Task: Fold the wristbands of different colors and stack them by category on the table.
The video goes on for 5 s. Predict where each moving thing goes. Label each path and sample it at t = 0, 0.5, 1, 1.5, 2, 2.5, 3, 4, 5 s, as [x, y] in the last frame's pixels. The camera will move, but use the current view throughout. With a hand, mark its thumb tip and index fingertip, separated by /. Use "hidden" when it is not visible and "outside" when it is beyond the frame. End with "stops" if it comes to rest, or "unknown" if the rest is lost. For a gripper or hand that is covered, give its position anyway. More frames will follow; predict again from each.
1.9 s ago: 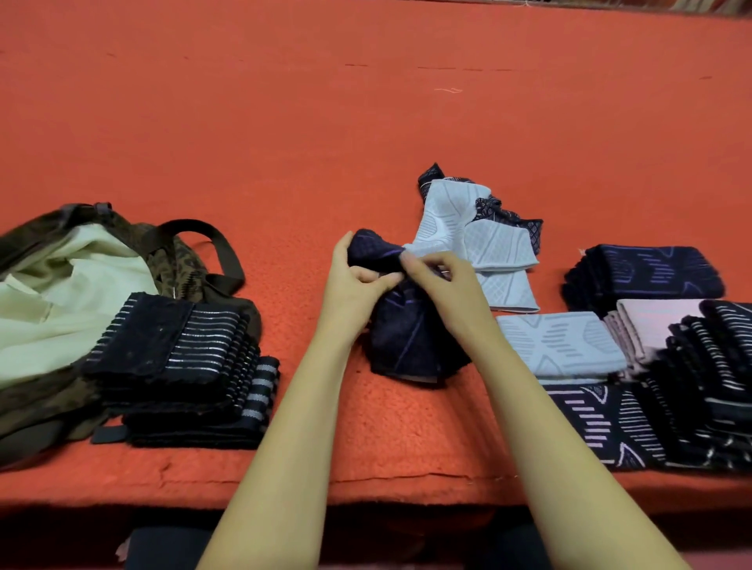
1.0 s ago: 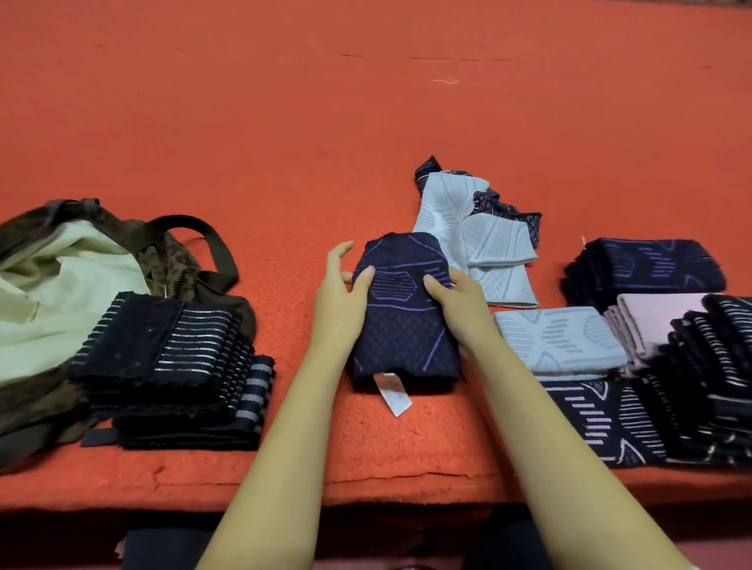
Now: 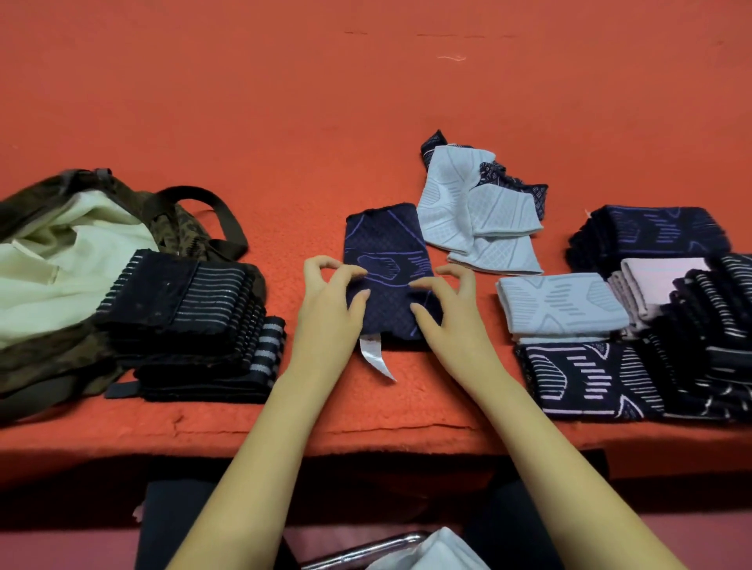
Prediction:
navy wristband with purple pattern: [389, 273] [387, 277] [386, 277] [392, 277] [390, 270] [388, 269] [387, 270] [390, 300] [381, 285]
left hand: [362, 291]/[363, 272] [390, 343]/[387, 332] [380, 337]/[382, 324] [396, 280]/[375, 256] [367, 287]/[371, 258] [382, 293]/[365, 270] [396, 310]/[376, 262] [388, 286]/[387, 286] [378, 297]/[363, 269]
right hand: [416, 308]/[411, 287] [406, 328]/[402, 325] [411, 324]/[404, 323] [407, 284]/[414, 281] [413, 282]/[408, 252] [401, 287]/[408, 261] [404, 296]/[398, 270] [407, 288]/[413, 289] [404, 281]/[406, 256]

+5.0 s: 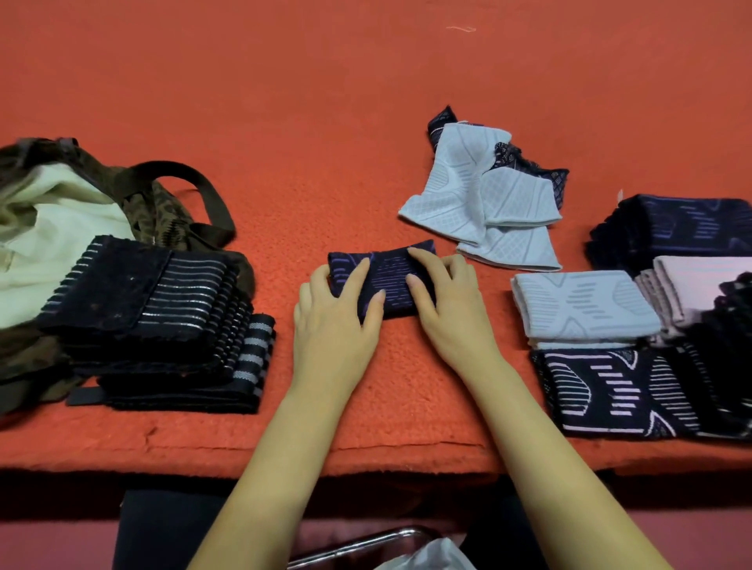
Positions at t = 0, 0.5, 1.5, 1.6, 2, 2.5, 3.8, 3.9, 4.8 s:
navy wristband with purple pattern: [384, 280] [381, 282] [384, 285] [384, 284] [474, 193] outside [714, 211] stops
left hand: [380, 294]/[364, 260] [363, 291]/[346, 265] [356, 287]/[354, 254] [356, 286]/[354, 254] [445, 194]/[447, 159] [716, 157]/[701, 133] [600, 183]/[595, 170] [551, 182]/[546, 169] [443, 176]/[434, 162]
right hand: [410, 275]/[412, 246] [405, 280]/[407, 249] [417, 280]/[407, 255] [416, 281]/[406, 255] [515, 185]/[499, 153] outside outside/[750, 130] [725, 139]/[706, 115] [468, 182]/[469, 161]

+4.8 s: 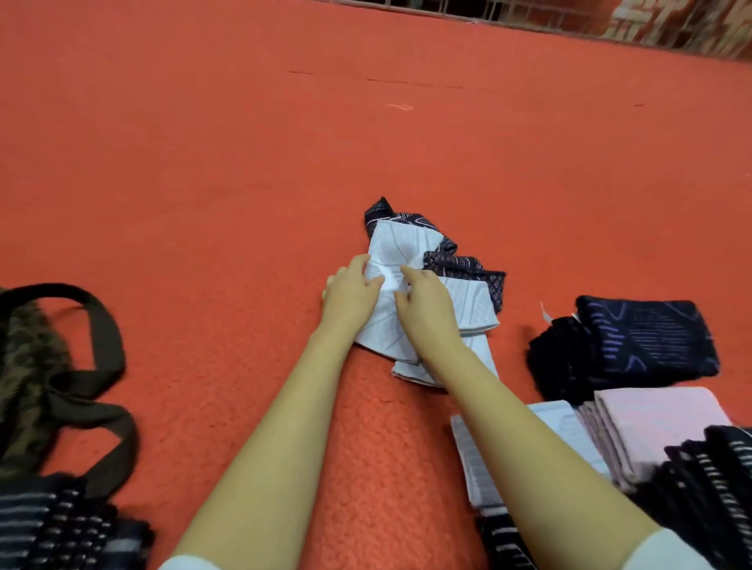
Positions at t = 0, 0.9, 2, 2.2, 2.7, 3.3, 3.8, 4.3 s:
light gray patterned wristband: [391, 282] [314, 377] [299, 424] [298, 422] [309, 458] [314, 424] stops
left hand: [378, 278]/[369, 260] [271, 385]/[264, 333] [306, 525]/[300, 505] [299, 517]/[295, 500] [290, 481]/[276, 487] [296, 467]/[297, 427] [287, 481]/[295, 438] [263, 470]/[304, 426]
right hand: [404, 289]/[404, 263] [344, 382]/[346, 334] [318, 529]/[326, 491] [321, 522]/[325, 488] [341, 491]/[348, 461] [342, 453]/[337, 421] [341, 461]/[342, 421] [361, 463]/[334, 422]

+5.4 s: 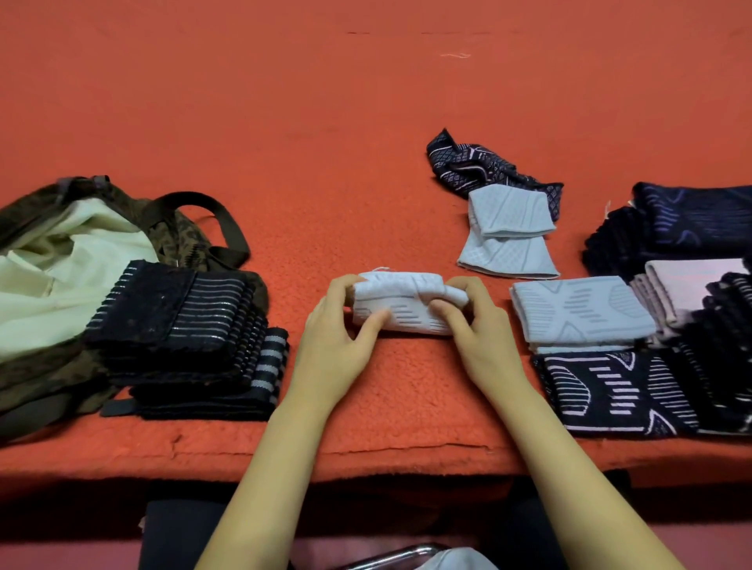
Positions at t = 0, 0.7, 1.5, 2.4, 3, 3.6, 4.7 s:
light gray patterned wristband: [405, 302] [403, 293] [399, 294] [586, 299] [589, 302] [578, 296] [578, 296]
black wristband with pink pattern: [477, 170] [477, 170] [477, 170] [477, 170] [477, 170] [477, 170] [444, 168]
left hand: [389, 310]/[370, 285] [380, 286]/[365, 253] [378, 296]/[371, 264] [547, 303]/[536, 262] [555, 307]/[536, 268] [484, 199]/[473, 187] [425, 120]/[424, 143]
right hand: [435, 302]/[438, 291] [425, 295]/[427, 268] [424, 293]/[419, 265] [615, 304]/[619, 292] [605, 309]/[626, 288] [526, 200]/[528, 186] [449, 164]/[447, 153]

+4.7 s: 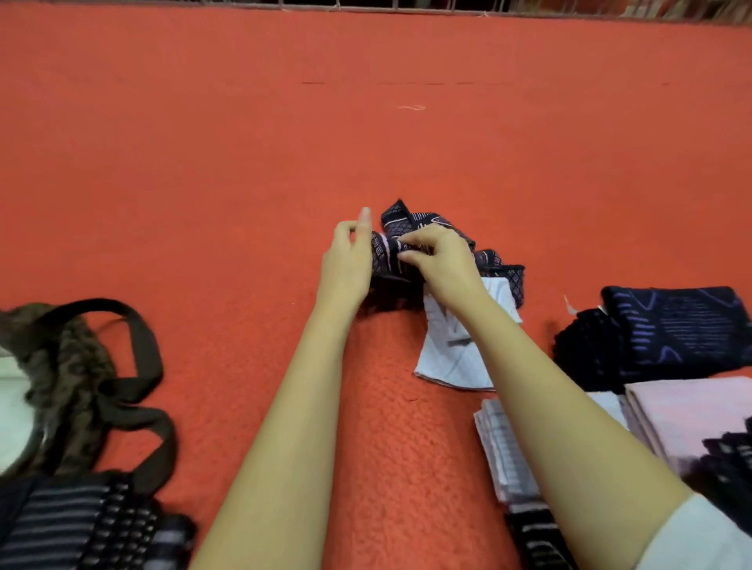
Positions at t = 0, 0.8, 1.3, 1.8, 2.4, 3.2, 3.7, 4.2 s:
black wristband with pink pattern: [392, 263] [342, 380] [337, 376] [323, 373] [322, 391] [320, 386] [320, 389] [314, 398]
left hand: [367, 212]/[370, 232] [305, 355]/[295, 343] [307, 347]/[301, 308] [279, 359]/[268, 333] [288, 415]/[299, 396] [368, 472]/[353, 455] [367, 466]/[357, 446] [321, 436]/[321, 437]
right hand: [399, 256]/[397, 242] [361, 352]/[394, 327] [373, 344]/[372, 297] [366, 369]/[396, 334] [372, 405]/[371, 372] [379, 432]/[354, 423] [362, 428]/[348, 428] [326, 451]/[328, 430]

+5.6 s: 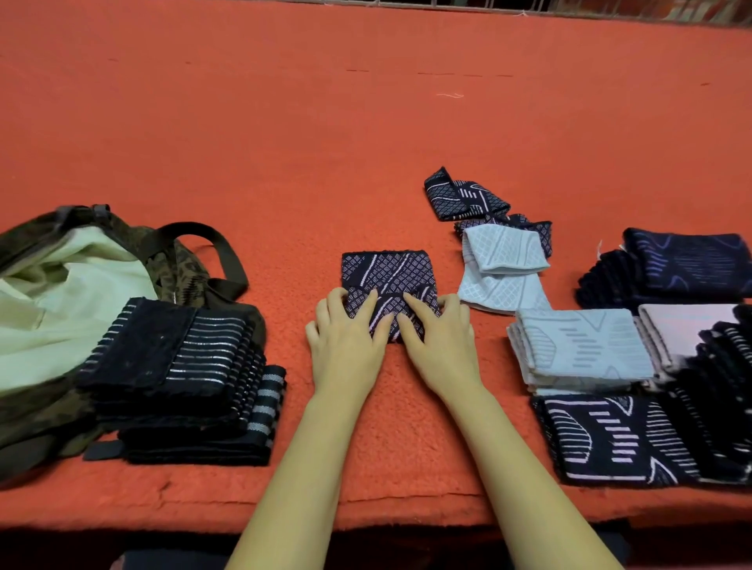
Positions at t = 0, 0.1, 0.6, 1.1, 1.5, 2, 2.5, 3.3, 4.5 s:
black wristband with pink pattern: [390, 294] [390, 294] [390, 296] [390, 295] [387, 304] [394, 307] [394, 314] [391, 313] [539, 292]
left hand: [388, 313]/[371, 288] [395, 314]/[373, 289] [348, 318]/[361, 285] [391, 320]/[393, 297] [391, 309]/[376, 307] [364, 297]/[351, 295] [379, 310]/[364, 276] [382, 312]/[361, 283] [512, 283]/[512, 251]
right hand: [401, 312]/[407, 288] [406, 312]/[410, 287] [437, 322]/[420, 292] [418, 335]/[403, 301] [404, 319]/[405, 313] [411, 315]/[428, 284] [420, 309]/[420, 279] [422, 307]/[426, 281] [592, 297]/[593, 254]

